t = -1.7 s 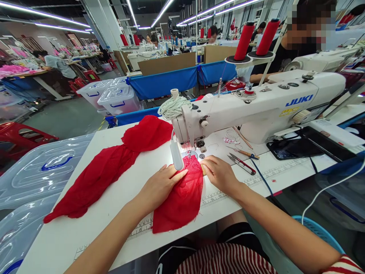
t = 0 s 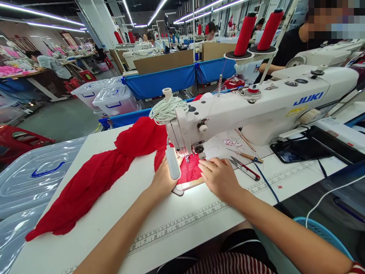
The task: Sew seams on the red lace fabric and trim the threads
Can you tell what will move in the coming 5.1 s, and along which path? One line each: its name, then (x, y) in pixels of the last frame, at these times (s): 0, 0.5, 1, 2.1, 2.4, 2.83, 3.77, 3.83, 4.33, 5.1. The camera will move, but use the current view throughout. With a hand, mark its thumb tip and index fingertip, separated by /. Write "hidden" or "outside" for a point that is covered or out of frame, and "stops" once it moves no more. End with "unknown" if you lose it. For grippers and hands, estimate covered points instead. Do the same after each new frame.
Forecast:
left hand: (180, 164)/(185, 162) (181, 175)/(186, 170) unknown
right hand: (203, 172)/(198, 169) (198, 178)/(193, 173) (198, 178)/(198, 182) (196, 167)/(193, 161) (199, 164)/(196, 158) (198, 166)/(197, 171) (200, 164)/(196, 166) (199, 162)/(197, 165) (199, 162)/(199, 158) (200, 158)/(198, 161)

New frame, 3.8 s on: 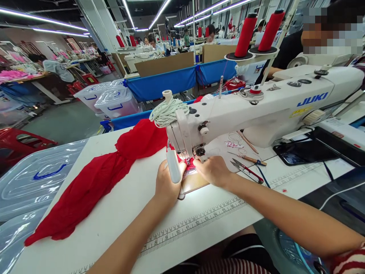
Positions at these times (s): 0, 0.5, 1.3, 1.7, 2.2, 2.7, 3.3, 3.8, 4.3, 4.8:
left hand: (181, 169)/(185, 172) (181, 171)/(187, 171) (182, 167)/(184, 168) (184, 172)/(188, 177) (180, 179)/(186, 182) (185, 177)/(188, 172) (180, 175)/(188, 175) (185, 171)/(192, 169) (189, 167)/(189, 172) (190, 169)/(189, 170)
right hand: (201, 165)/(198, 167) (201, 164)/(200, 160) (202, 160)/(199, 163) (201, 165)/(195, 166) (198, 174)/(201, 177) (207, 169)/(202, 174) (201, 168)/(201, 174) (197, 167)/(199, 171) (199, 167)/(200, 166) (205, 159)/(206, 165)

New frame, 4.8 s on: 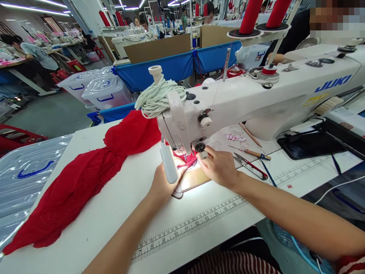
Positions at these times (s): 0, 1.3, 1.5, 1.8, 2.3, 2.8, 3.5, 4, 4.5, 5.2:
left hand: (188, 166)/(186, 167) (191, 186)/(187, 176) (191, 186)/(188, 170) (190, 188)/(188, 169) (178, 173)/(183, 165) (174, 169)/(185, 166) (179, 170)/(185, 170) (179, 170)/(184, 170) (184, 183)/(187, 171) (181, 182)/(188, 171)
right hand: (204, 154)/(205, 161) (205, 167)/(200, 167) (205, 164)/(197, 157) (201, 166)/(197, 170) (205, 168)/(196, 171) (206, 170)/(195, 171) (203, 171)/(193, 170) (203, 171)/(193, 170) (202, 170)/(194, 170) (204, 169)/(197, 171)

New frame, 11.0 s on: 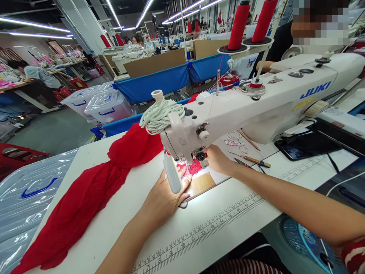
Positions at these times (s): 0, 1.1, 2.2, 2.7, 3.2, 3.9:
small red lace fabric piece: (192, 167) (188, 169) (188, 169) (185, 170) stops
left hand: (188, 191)/(190, 178) (188, 187)/(189, 174) (185, 184)/(187, 177) (187, 187)/(189, 181) (190, 189)/(190, 175) (190, 192)/(191, 175)
right hand: (200, 158)/(196, 154) (215, 182)/(207, 185) (213, 180)/(205, 182) (196, 170)/(196, 173) (202, 173)/(202, 178) (212, 179)/(206, 183)

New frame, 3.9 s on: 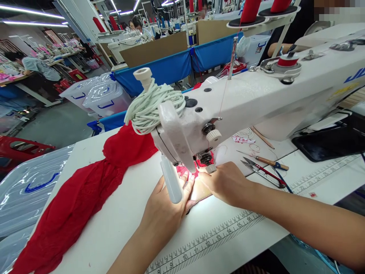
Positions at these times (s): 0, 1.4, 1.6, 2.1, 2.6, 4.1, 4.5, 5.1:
left hand: (193, 198)/(194, 177) (188, 189)/(194, 178) (190, 194)/(193, 177) (189, 192)/(194, 176) (185, 194)/(194, 178) unknown

